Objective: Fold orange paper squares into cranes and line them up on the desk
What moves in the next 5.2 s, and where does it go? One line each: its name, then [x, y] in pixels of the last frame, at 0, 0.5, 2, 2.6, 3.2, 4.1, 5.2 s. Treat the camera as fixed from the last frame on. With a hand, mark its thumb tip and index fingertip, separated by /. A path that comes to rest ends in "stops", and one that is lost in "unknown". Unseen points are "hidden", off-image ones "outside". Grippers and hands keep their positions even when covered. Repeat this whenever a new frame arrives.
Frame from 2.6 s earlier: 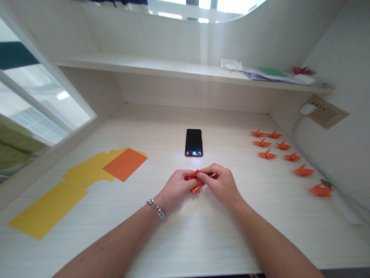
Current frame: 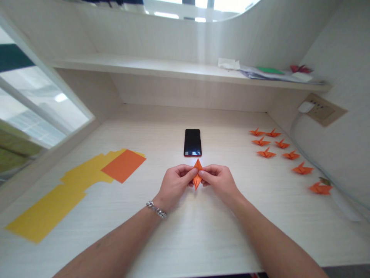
folded orange paper: [197, 175] [198, 174] [201, 185] [202, 180] [200, 171] [202, 169] [205, 167]
left hand: [199, 171]/[200, 172] [201, 171]/[200, 171] [205, 181]/[205, 185] [205, 178]/[203, 174] [202, 176]/[198, 169] [206, 183]/[201, 168] [207, 179]/[206, 191]
right hand: [199, 172]/[197, 173] [200, 172]/[198, 173] [203, 169]/[203, 172] [203, 170]/[202, 169] [201, 171]/[199, 171] [203, 168]/[202, 167] [206, 165]/[206, 166]

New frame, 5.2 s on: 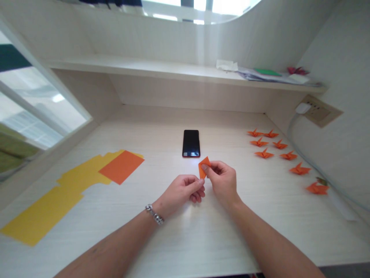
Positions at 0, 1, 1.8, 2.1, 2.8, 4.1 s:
folded orange paper: [203, 168] [196, 176] [198, 170] [200, 174] [197, 179] [195, 169]
left hand: [205, 180]/[204, 192] [194, 174]/[193, 172] [202, 179]/[199, 181] [201, 179]/[201, 181] [195, 172]/[194, 179] [196, 173]/[193, 172]
right hand: [204, 166]/[204, 167] [201, 172]/[199, 171] [200, 171]/[201, 166] [199, 172]/[200, 174] [199, 174]/[200, 177] [195, 177]/[197, 175]

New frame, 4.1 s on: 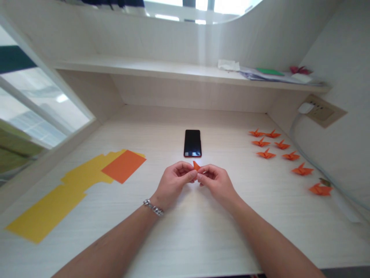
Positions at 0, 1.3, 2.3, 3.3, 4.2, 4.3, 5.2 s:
folded orange paper: [197, 168] [194, 170] [195, 171] [200, 180] [201, 184] [202, 185] [194, 184]
left hand: [197, 173]/[195, 172] [195, 171]/[193, 171] [194, 170]/[193, 167] [200, 177]/[199, 171] [202, 180]/[200, 171] [203, 181]/[200, 172] [195, 173]/[194, 176]
right hand: [196, 176]/[198, 175] [197, 177]/[193, 173] [200, 173]/[198, 170] [201, 171]/[200, 170] [202, 171]/[207, 168] [202, 172]/[208, 170] [194, 180]/[195, 183]

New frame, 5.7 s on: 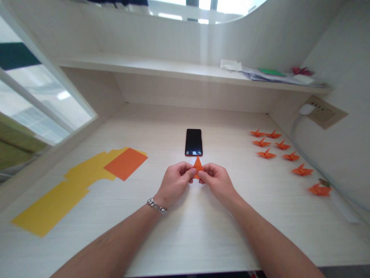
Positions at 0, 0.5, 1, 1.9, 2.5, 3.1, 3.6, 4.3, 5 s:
folded orange paper: [198, 168] [201, 172] [200, 180] [197, 166] [197, 165] [196, 171] [195, 167] [198, 167] [199, 166]
left hand: [198, 170]/[197, 173] [204, 180]/[202, 182] [204, 177]/[203, 182] [200, 171]/[197, 158] [199, 172]/[197, 169] [198, 172]/[191, 168] [197, 171]/[192, 165] [197, 170]/[196, 165] [198, 171]/[196, 159]
right hand: [198, 172]/[198, 172] [202, 168]/[202, 171] [202, 168]/[202, 172] [201, 169]/[200, 160] [201, 170]/[201, 168] [199, 173]/[203, 169] [201, 169]/[199, 166] [201, 168]/[199, 160] [203, 168]/[202, 161]

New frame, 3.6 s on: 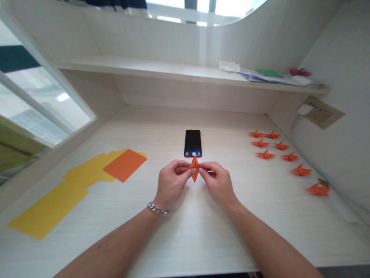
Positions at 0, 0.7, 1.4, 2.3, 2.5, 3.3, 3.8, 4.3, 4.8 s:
left hand: [197, 172]/[192, 166] [197, 171]/[196, 167] [198, 172]/[196, 160] [201, 175]/[198, 171] [200, 175]/[198, 170] [198, 174]/[193, 171] [199, 173]/[194, 165] [196, 171]/[193, 165] [195, 169]/[195, 169]
right hand: [201, 170]/[199, 167] [201, 169]/[198, 161] [203, 169]/[202, 162] [200, 172]/[200, 168] [201, 172]/[202, 169] [200, 173]/[203, 171] [198, 174]/[202, 168] [194, 180]/[196, 180] [198, 174]/[200, 175]

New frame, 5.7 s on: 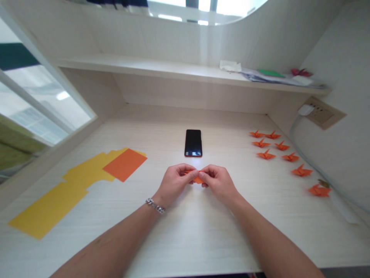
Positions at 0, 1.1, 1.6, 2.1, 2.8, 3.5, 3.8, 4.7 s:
left hand: [199, 172]/[198, 173] [198, 172]/[196, 165] [198, 172]/[197, 167] [199, 174]/[198, 172] [198, 176]/[199, 174] [197, 176]/[200, 175] [198, 176]/[200, 174] [196, 172]/[198, 167]
right hand: [198, 173]/[199, 177] [202, 171]/[199, 166] [202, 172]/[199, 169] [200, 176]/[198, 172] [200, 177]/[199, 174] [200, 175]/[199, 174] [201, 176]/[199, 175] [201, 174]/[206, 170]

